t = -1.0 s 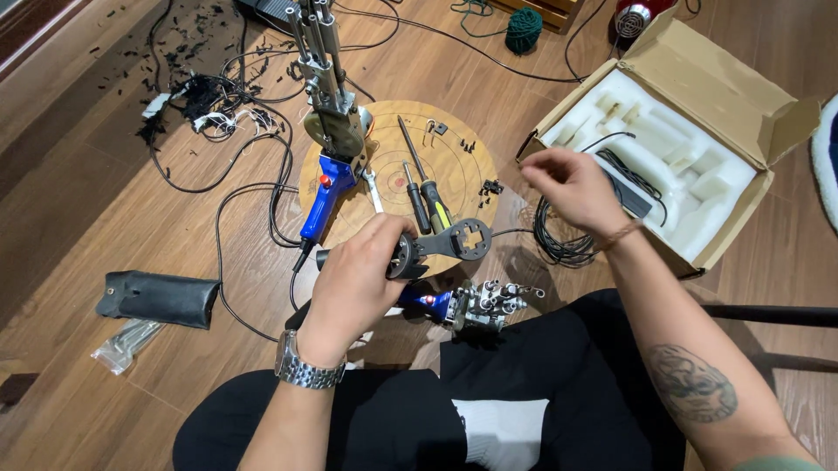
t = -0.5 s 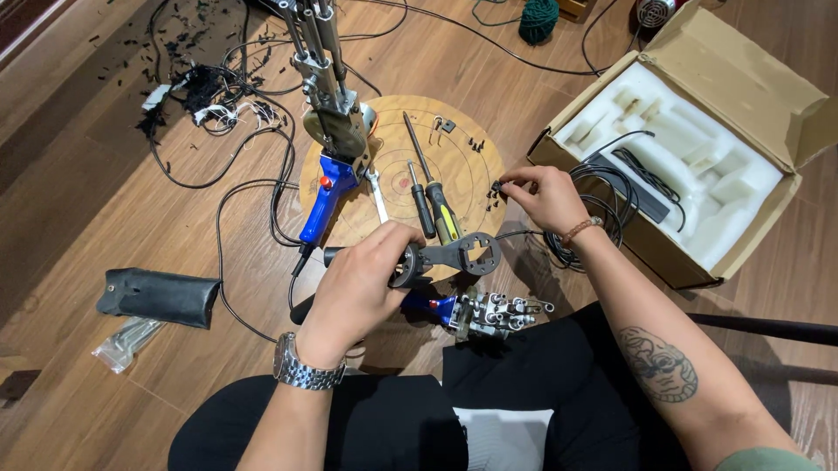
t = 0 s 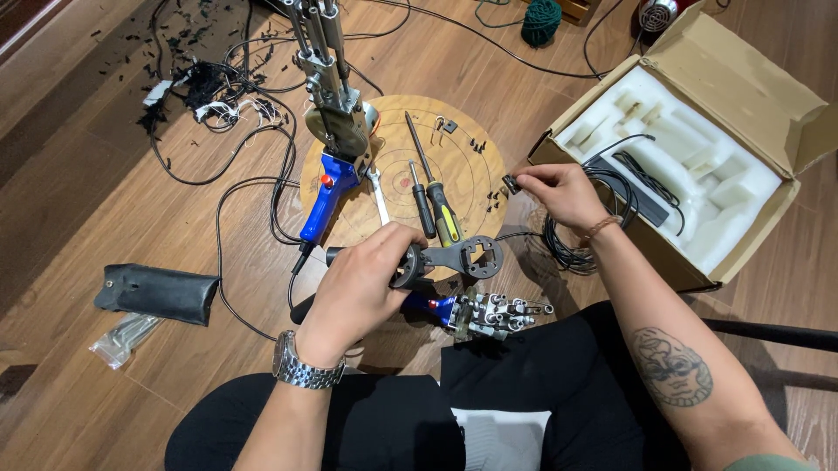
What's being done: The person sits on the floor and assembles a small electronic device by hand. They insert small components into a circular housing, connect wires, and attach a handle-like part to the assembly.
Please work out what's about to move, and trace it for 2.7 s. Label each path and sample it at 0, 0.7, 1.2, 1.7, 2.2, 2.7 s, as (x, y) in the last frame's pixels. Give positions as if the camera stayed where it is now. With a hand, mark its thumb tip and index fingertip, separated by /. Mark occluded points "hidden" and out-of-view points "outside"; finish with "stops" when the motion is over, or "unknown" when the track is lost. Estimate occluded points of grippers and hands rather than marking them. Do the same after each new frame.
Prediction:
black handle bracket with circular housing: (441, 258) (447, 265) (453, 275) stops
small black and metal insert: (511, 184) (501, 232) (494, 268) stops
left hand: (410, 283)/(425, 242) (409, 292)/(427, 246) (412, 299)/(435, 255) (415, 302)/(439, 257) (412, 296)/(438, 256) (411, 295)/(435, 253)
right hand: (519, 178)/(514, 171) (505, 218)/(490, 224) (492, 255)/(479, 258) (500, 266)/(484, 267) (503, 283)/(490, 259) (499, 284)/(481, 256)

